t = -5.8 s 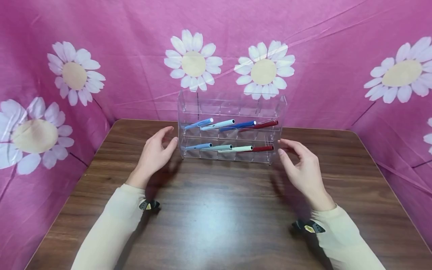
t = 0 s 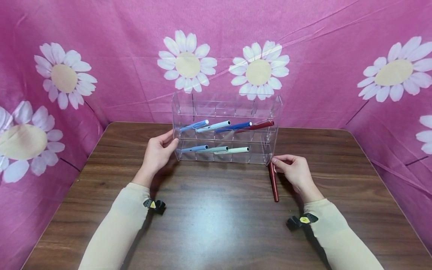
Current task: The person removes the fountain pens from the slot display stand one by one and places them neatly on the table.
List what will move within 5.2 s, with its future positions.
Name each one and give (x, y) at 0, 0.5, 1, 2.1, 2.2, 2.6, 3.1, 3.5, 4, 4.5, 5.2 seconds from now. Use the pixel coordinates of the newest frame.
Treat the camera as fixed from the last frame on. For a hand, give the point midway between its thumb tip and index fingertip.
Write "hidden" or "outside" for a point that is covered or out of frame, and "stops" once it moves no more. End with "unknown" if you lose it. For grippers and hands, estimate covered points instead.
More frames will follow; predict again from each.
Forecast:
right hand: (279, 159) (279, 161) (279, 162) (280, 161) (280, 161) (284, 160) (286, 153) (287, 145) (286, 135) (284, 129) (277, 121)

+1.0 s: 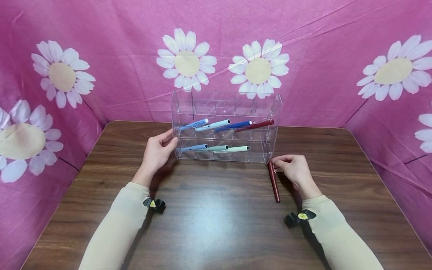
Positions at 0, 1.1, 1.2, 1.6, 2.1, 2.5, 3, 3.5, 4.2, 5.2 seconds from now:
right hand: (278, 161) (280, 160) (280, 160) (284, 159) (285, 152) (287, 144) (286, 134) (284, 128) (277, 120) (280, 115)

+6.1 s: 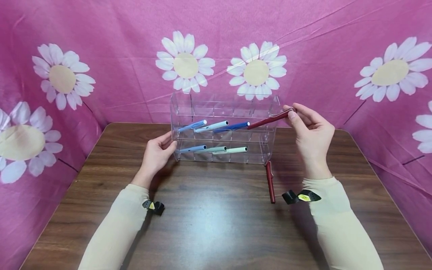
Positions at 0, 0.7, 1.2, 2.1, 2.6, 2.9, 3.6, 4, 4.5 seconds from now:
dark red fountain pen: (270, 120) (278, 125) (279, 137) (281, 156) (283, 165) (282, 170) (279, 178) (279, 180) (277, 181)
right hand: (298, 106) (306, 107) (302, 116) (298, 129) (296, 138) (294, 144) (284, 155) (284, 157) (282, 160)

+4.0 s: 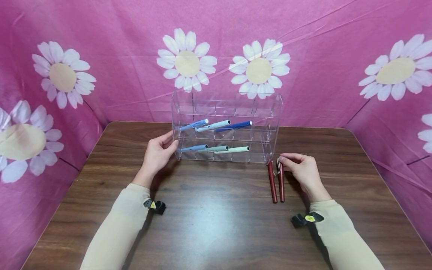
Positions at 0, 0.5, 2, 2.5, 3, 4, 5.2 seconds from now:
right hand: (287, 157) (284, 159) (286, 158) (290, 157) (292, 152) (283, 144) (265, 144)

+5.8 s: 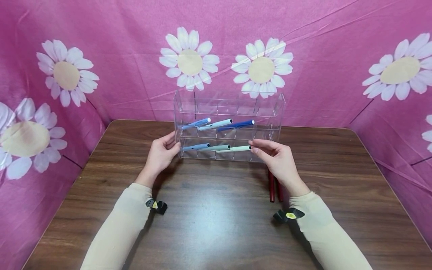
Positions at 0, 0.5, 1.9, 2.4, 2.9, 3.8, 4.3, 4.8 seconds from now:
pale mint green fountain pen: (234, 149) (234, 150) (241, 144) (248, 140) (255, 144) (269, 155) (277, 162) (283, 168)
right hand: (257, 146) (252, 148) (259, 138) (267, 132) (276, 130) (286, 134) (292, 138) (293, 145)

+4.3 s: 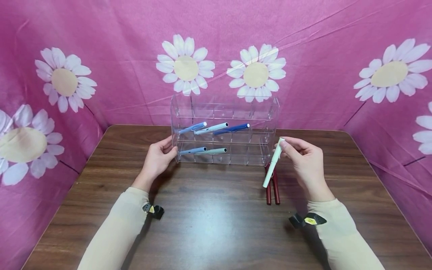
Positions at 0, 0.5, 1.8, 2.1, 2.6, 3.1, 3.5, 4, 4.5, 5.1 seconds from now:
pale mint green fountain pen: (273, 164) (278, 170) (283, 179) (283, 181) (280, 181) stops
right hand: (286, 140) (287, 146) (288, 157) (288, 159) (286, 160) (283, 163) (283, 164) (286, 164) (292, 158) (290, 154)

